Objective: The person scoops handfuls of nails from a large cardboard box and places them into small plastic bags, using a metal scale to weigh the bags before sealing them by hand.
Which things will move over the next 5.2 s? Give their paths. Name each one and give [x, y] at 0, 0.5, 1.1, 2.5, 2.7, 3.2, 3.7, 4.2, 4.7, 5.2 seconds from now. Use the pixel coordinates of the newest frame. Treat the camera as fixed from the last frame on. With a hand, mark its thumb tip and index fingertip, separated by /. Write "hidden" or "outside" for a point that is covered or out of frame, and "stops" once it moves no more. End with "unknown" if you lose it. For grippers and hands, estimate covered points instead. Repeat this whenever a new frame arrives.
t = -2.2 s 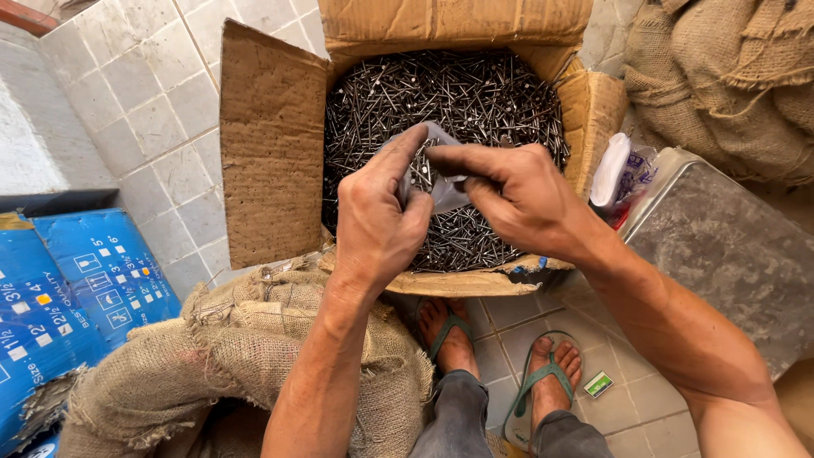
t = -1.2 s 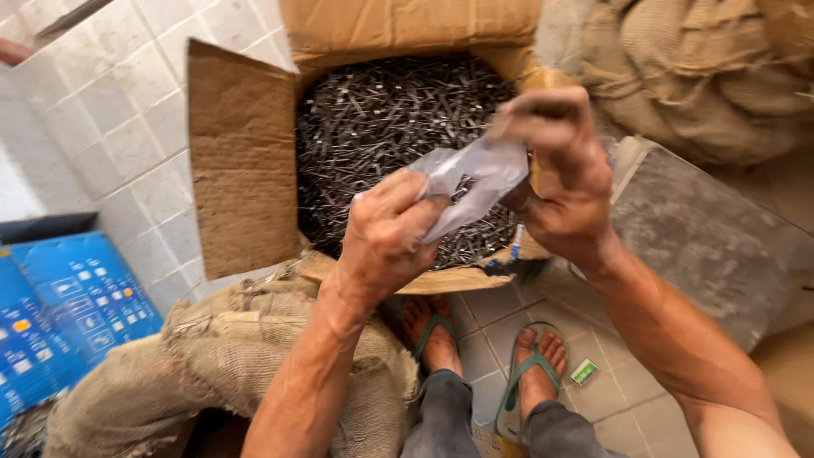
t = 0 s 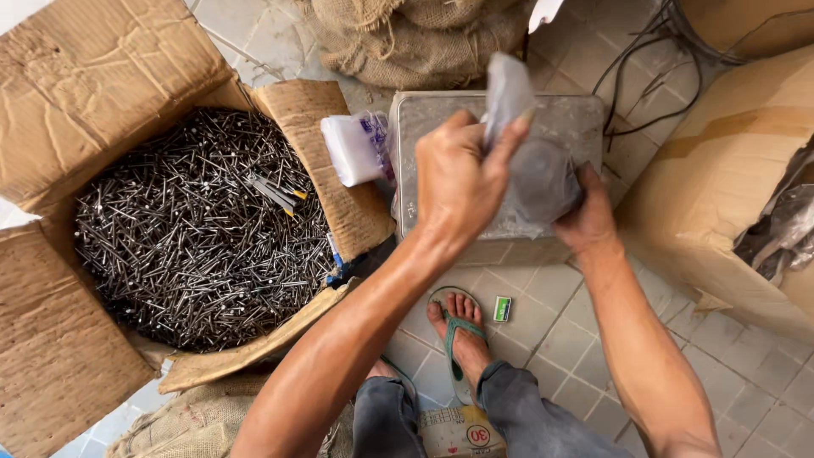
clear plastic bag of nails: [534, 165] [517, 174] [512, 170] [417, 178] [261, 247] [252, 237] [273, 229] [248, 233] [426, 166] [501, 167]
left hand: [528, 131]/[503, 170] [465, 160]/[447, 192] [457, 181]/[430, 169] [447, 285]/[411, 300] [199, 346]/[176, 378] [249, 249]/[239, 218] [261, 238]/[272, 214] [236, 239]/[231, 216] [394, 242]/[384, 199] [478, 177]/[479, 176]
right hand: [581, 166]/[554, 159] [558, 154]/[587, 152] [588, 149]/[606, 140] [475, 196]/[444, 194] [379, 216]/[345, 207] [281, 246]/[303, 207] [300, 243]/[324, 205] [315, 224]/[329, 199] [463, 156]/[437, 156] [543, 142]/[557, 136]

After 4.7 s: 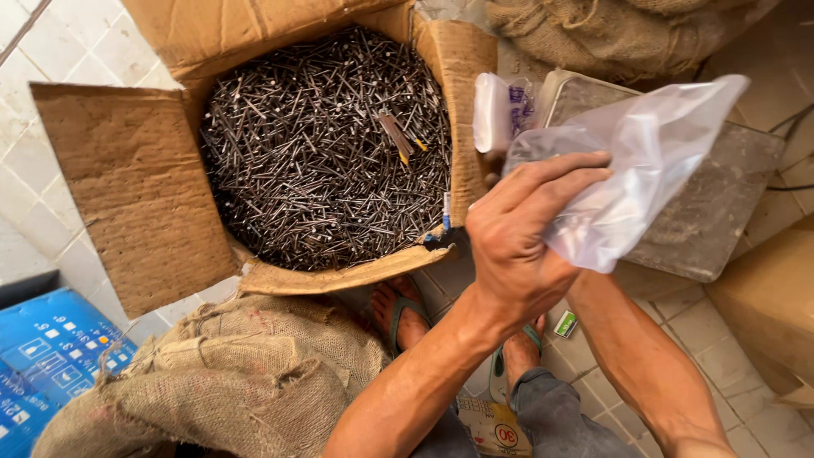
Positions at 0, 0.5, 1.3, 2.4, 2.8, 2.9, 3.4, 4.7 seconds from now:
clear plastic bag of nails: [610, 159] [673, 185] [665, 185] [714, 169] [413, 205] [389, 206] [373, 227] [322, 210]
left hand: [609, 227]/[604, 179] [641, 188]/[637, 187] [612, 164]/[547, 130] outside/[751, 262] [434, 275]/[420, 290] [387, 258]/[407, 245] [374, 270]/[373, 270] [267, 209]/[277, 211]
right hand: [591, 162]/[561, 153] [696, 174]/[712, 173] [778, 194]/[779, 191] [644, 172]/[646, 171] [455, 217]/[473, 139] [433, 236]/[431, 192] [403, 240]/[391, 245] [379, 96]/[392, 98]

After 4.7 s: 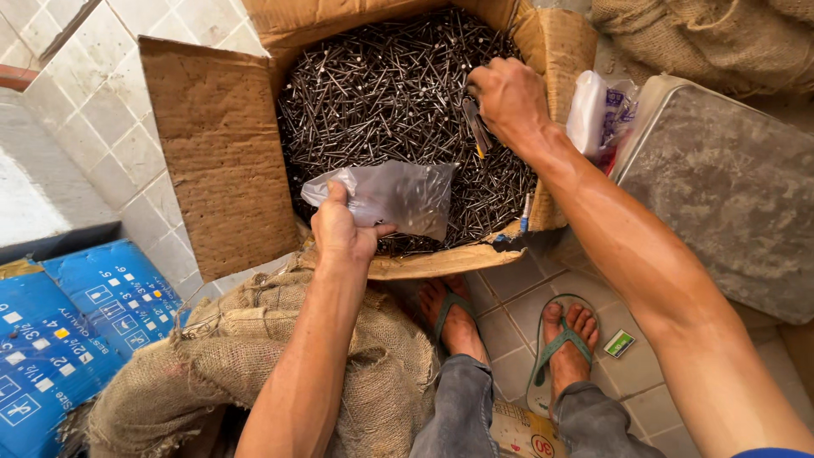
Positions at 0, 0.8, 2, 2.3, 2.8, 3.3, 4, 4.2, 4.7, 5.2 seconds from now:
clear plastic bag of nails: [392, 198] [394, 192] [762, 268] [704, 202] outside outside outside outside outside outside
left hand: [341, 192]/[348, 194] [327, 179]/[336, 194] [726, 286]/[734, 263] outside outside [812, 200]/[788, 196] outside outside outside outside/[810, 180]
right hand: [465, 86]/[478, 89] [449, 198]/[453, 199] [642, 220]/[635, 187] [718, 238]/[735, 240] outside outside outside outside outside outside

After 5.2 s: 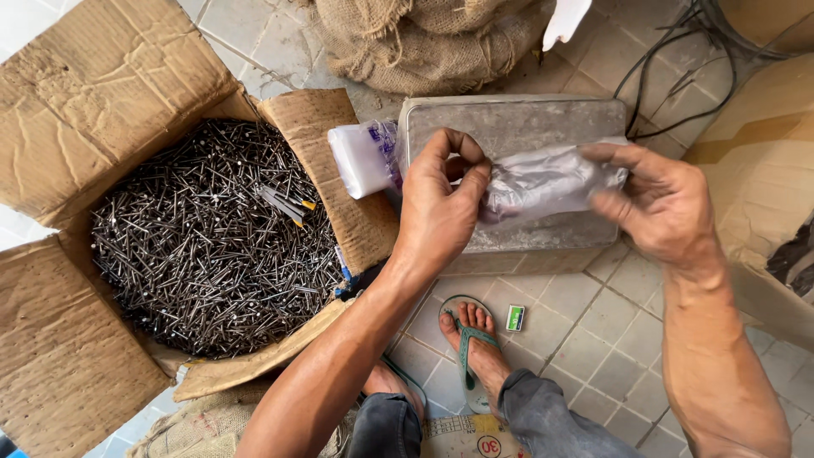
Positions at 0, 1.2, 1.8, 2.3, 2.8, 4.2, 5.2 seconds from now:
clear plastic bag of nails: [541, 184] [533, 190] [523, 196] [522, 199] [512, 189] [535, 182] [526, 195]
metal stapler with yellow tips: [286, 205] [286, 205] [286, 205] [286, 205] [286, 205] [286, 205] [271, 218]
left hand: [489, 173]/[475, 172] [504, 179]/[493, 208] [530, 228]/[506, 199] [501, 195]/[497, 206] [491, 176]/[483, 178] [521, 189]/[512, 189] [529, 195]/[508, 195]
right hand: [594, 212]/[592, 167] [567, 178]/[570, 166] [551, 213]/[545, 201] [548, 227]/[538, 192] [535, 200]/[535, 188] [366, 221]/[366, 205] [273, 231]/[271, 211]

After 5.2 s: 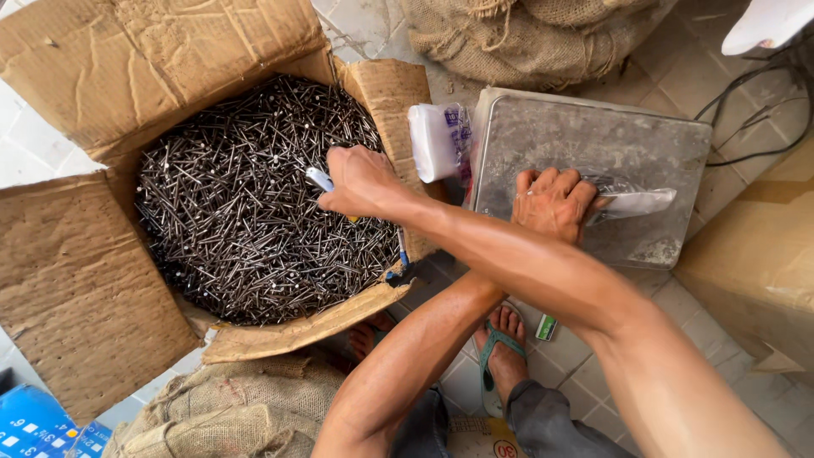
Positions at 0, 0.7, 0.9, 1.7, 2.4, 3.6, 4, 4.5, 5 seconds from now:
clear plastic bag of nails: [613, 201] [617, 191] [618, 189] [597, 188] [570, 179] [580, 185] [574, 188] [555, 205] [689, 306]
metal stapler with yellow tips: [331, 187] [723, 172] [681, 178] [669, 175] [614, 172] [343, 213] stops
left hand: [618, 202]/[591, 198] [582, 199]/[594, 202] [589, 202]/[597, 206] [581, 208]/[563, 201] [576, 204]/[577, 199] [578, 199]/[576, 192] [530, 208]/[497, 156] [602, 227]/[536, 240] [730, 380]/[678, 276]
right hand: [333, 201]/[332, 180] [752, 155]/[722, 163] [705, 172]/[676, 185] [684, 168]/[655, 179] [627, 155]/[600, 186] [596, 211]/[581, 177] [631, 191]/[637, 198] [624, 227]/[563, 189] [671, 343]/[653, 278]

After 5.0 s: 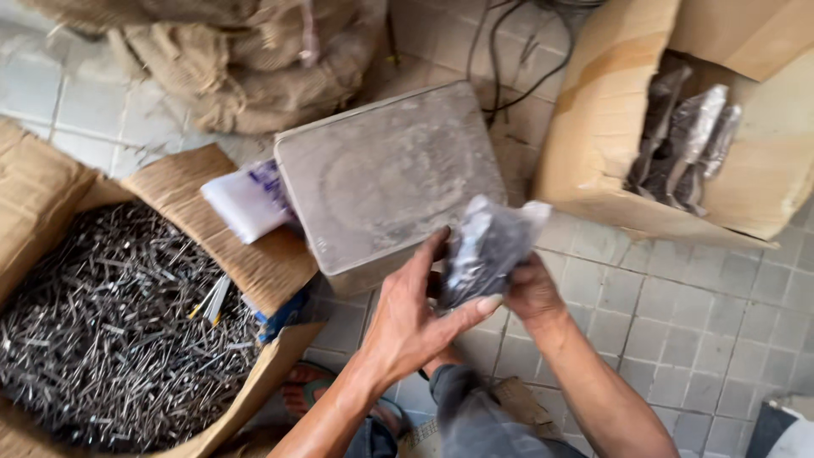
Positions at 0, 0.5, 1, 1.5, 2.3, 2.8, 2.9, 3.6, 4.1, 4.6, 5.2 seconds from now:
clear plastic bag of nails: [490, 248] [731, 80] [670, 83] hidden hidden hidden hidden hidden hidden hidden hidden
empty clear plastic bag: hidden hidden hidden hidden [252, 195] [254, 187] [254, 186] [186, 291] [106, 432] outside [113, 428]
left hand: [489, 308]/[446, 234] [387, 295]/[376, 278] [345, 287]/[334, 278] [252, 274]/[252, 274] [260, 277]/[233, 258] [286, 241]/[253, 214] [287, 242]/[255, 215] [214, 307]/[204, 313] [78, 424]/[102, 451] [22, 428]/[1, 428] [33, 424]/[29, 440]
right hand: [510, 281]/[487, 229] [706, 92]/[744, 76] [626, 92]/[635, 93] [390, 329]/[407, 306] [270, 196]/[274, 196] [277, 191]/[279, 196] [279, 192]/[280, 196] [157, 293]/[120, 247] [56, 423]/[113, 392] [56, 408]/[61, 403] [52, 418]/[57, 413]

